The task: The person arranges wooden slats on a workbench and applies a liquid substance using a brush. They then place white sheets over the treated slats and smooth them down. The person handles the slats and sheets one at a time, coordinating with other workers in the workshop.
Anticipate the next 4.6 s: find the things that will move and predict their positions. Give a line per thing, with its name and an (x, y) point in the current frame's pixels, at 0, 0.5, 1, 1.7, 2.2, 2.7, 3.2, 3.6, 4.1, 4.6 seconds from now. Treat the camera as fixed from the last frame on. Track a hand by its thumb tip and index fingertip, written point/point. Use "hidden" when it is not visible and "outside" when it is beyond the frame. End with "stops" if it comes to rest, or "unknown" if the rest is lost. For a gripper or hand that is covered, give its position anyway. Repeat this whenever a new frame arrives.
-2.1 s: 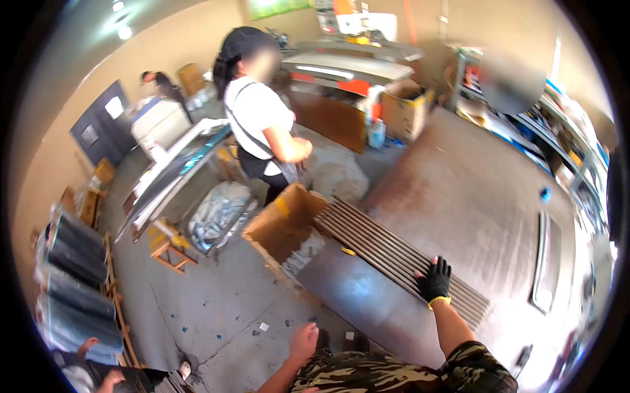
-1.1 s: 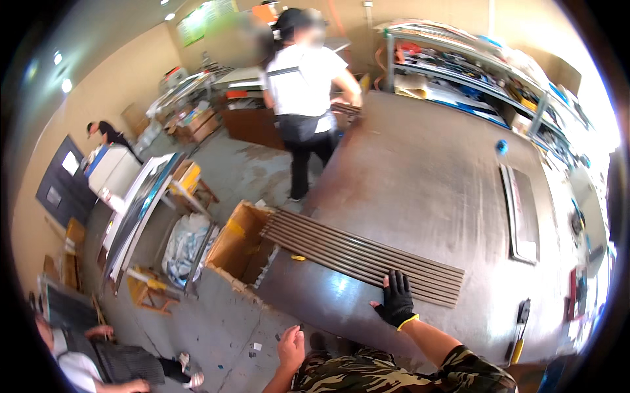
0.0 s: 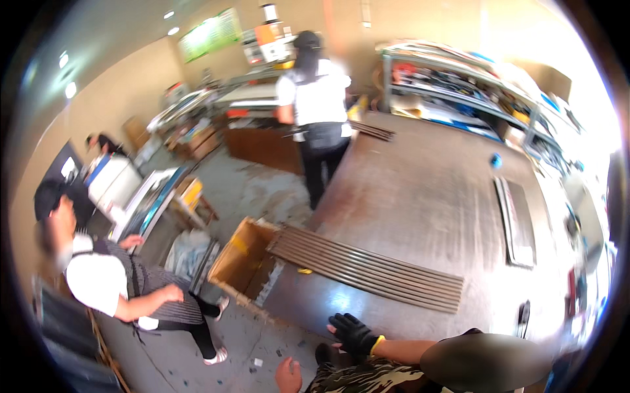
left hand: (299, 365)/(293, 358) (340, 331)/(333, 316) (321, 341)/(315, 325) (310, 336)/(305, 321) (342, 333)/(340, 317) (399, 323)/(397, 307) (402, 308)/(400, 291) (409, 308)/(405, 291) (410, 308)/(407, 290) (392, 303)/(388, 287)
right hand: (335, 345)/(331, 326) (408, 348)/(424, 330) (397, 313)/(417, 292) (424, 321)/(449, 309) (439, 321)/(461, 312) (463, 302)/(467, 294) (459, 277)/(455, 279) (464, 281)/(460, 282) (470, 291)/(466, 291) (473, 324)/(471, 322)

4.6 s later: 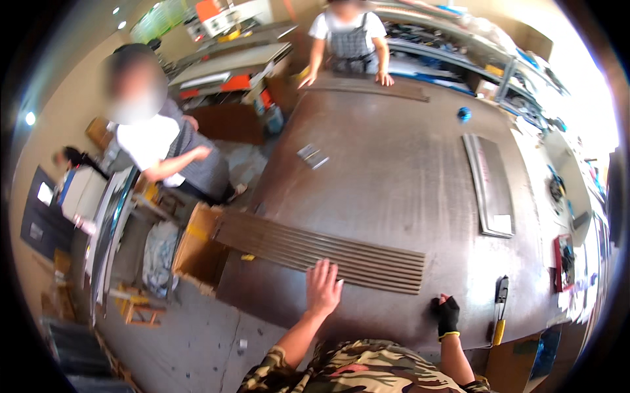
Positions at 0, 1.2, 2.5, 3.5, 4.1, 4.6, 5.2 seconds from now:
left hand: (342, 282)/(335, 267) (338, 309)/(333, 293) (342, 312)/(335, 296) (344, 320)/(331, 307) (291, 376)/(285, 381) outside outside
right hand: (441, 297)/(439, 294) (406, 304)/(418, 284) (409, 277)/(421, 259) (418, 266)/(426, 255) (309, 344)/(309, 341) (217, 375)/(215, 376) (173, 392)/(171, 391)

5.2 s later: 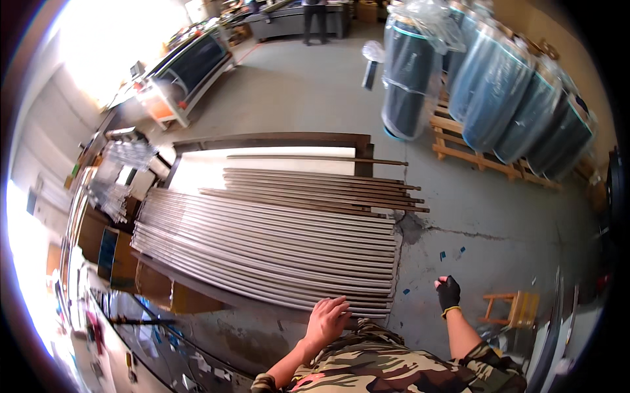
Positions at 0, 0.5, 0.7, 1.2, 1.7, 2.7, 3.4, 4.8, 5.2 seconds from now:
long brown wooden slat: (317, 158) (317, 158) (317, 158) (332, 157) (341, 212) (329, 194) (339, 269) hidden hidden
long brown wooden slat: (315, 174) (315, 174) (315, 174) hidden hidden (331, 164) (355, 187) outside outside
left hand: (347, 314)/(345, 305) (337, 340)/(329, 337) (365, 329)/(356, 329) (421, 257)/(413, 259) (403, 260)/(394, 261) (396, 236)/(402, 238) (426, 324)/(434, 322) outside outside
right hand: (435, 285)/(440, 281) (451, 184)/(460, 174) (394, 161)/(398, 146) (396, 173)/(401, 177) (407, 261)/(406, 262) (383, 183)/(387, 181) (390, 194)/(400, 200) outside outside

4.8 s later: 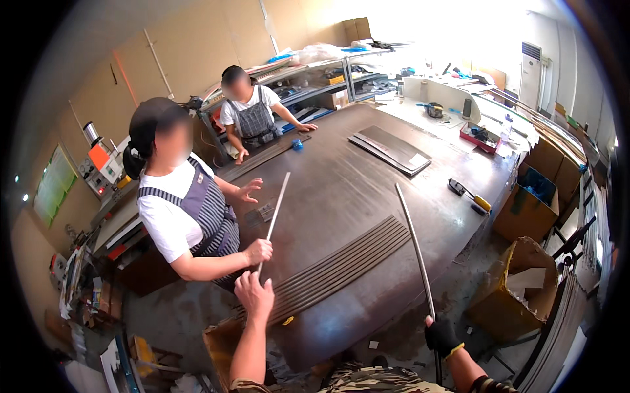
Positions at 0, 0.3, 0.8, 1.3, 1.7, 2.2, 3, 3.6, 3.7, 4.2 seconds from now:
long brown wooden slat: (422, 270) (416, 221) (351, 317) (307, 275) (305, 266) (306, 271) (326, 259) (325, 259) (324, 259) (330, 255)
left hand: (273, 282)/(264, 280) (380, 313)/(382, 312) (263, 371)/(269, 369) (232, 308)/(236, 310) (234, 295)/(237, 298) (236, 302)/(240, 303) (236, 305)/(237, 306) (237, 304)/(239, 305) (237, 304)/(239, 305) (232, 303)/(232, 304)
right hand: (427, 319)/(428, 327) (401, 254)/(399, 267) (393, 262)/(390, 271) (353, 254)/(359, 251) (346, 241)/(351, 246) (318, 259)/(322, 258) (315, 266)/(318, 263) (318, 267)/(320, 261) (323, 267)/(324, 259) (396, 291)/(403, 278)

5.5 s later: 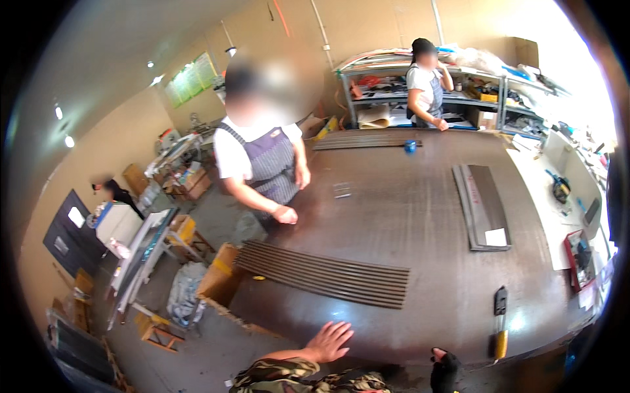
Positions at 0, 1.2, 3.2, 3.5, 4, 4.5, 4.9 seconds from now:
left hand: (348, 349)/(351, 331) (454, 370)/(450, 365) (471, 319)/(467, 313) (456, 282)/(448, 272) (473, 263)/(467, 235) (470, 256)/(462, 232) (490, 257)/(484, 233)
right hand: (437, 362)/(440, 354) (510, 332)/(518, 318) (495, 237)/(494, 232) (494, 248)/(497, 240) (496, 253)/(499, 248) (499, 244)/(499, 242) (504, 252)/(503, 247)

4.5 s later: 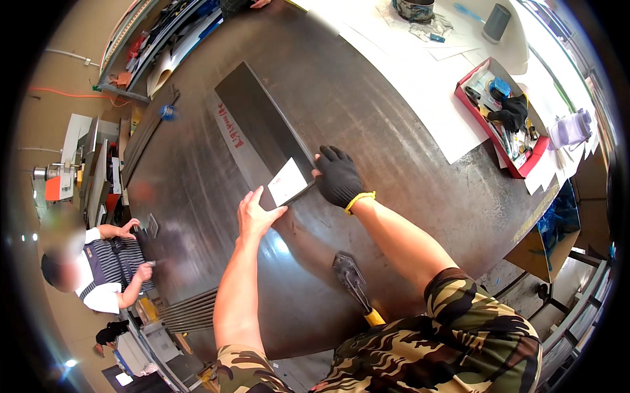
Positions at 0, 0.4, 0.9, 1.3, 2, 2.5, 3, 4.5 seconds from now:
stack of dark gray sheets with white label: (260, 138) (262, 132) (265, 125) (262, 117) (261, 126) (261, 126) (261, 125) (255, 125)
left hand: (285, 212)/(259, 186) (314, 196)/(287, 167) (311, 191)/(291, 163) (302, 188)/(286, 162) (309, 193)/(285, 162) (307, 190)/(286, 163) (303, 189)/(286, 163) (299, 186)/(288, 168)
right hand: (317, 172)/(319, 163) (335, 176)/(330, 167) (330, 184)/(321, 174) (311, 184)/(300, 172) (325, 182)/(317, 168) (327, 194)/(323, 182) (319, 191)/(316, 183) (318, 182)/(320, 179)

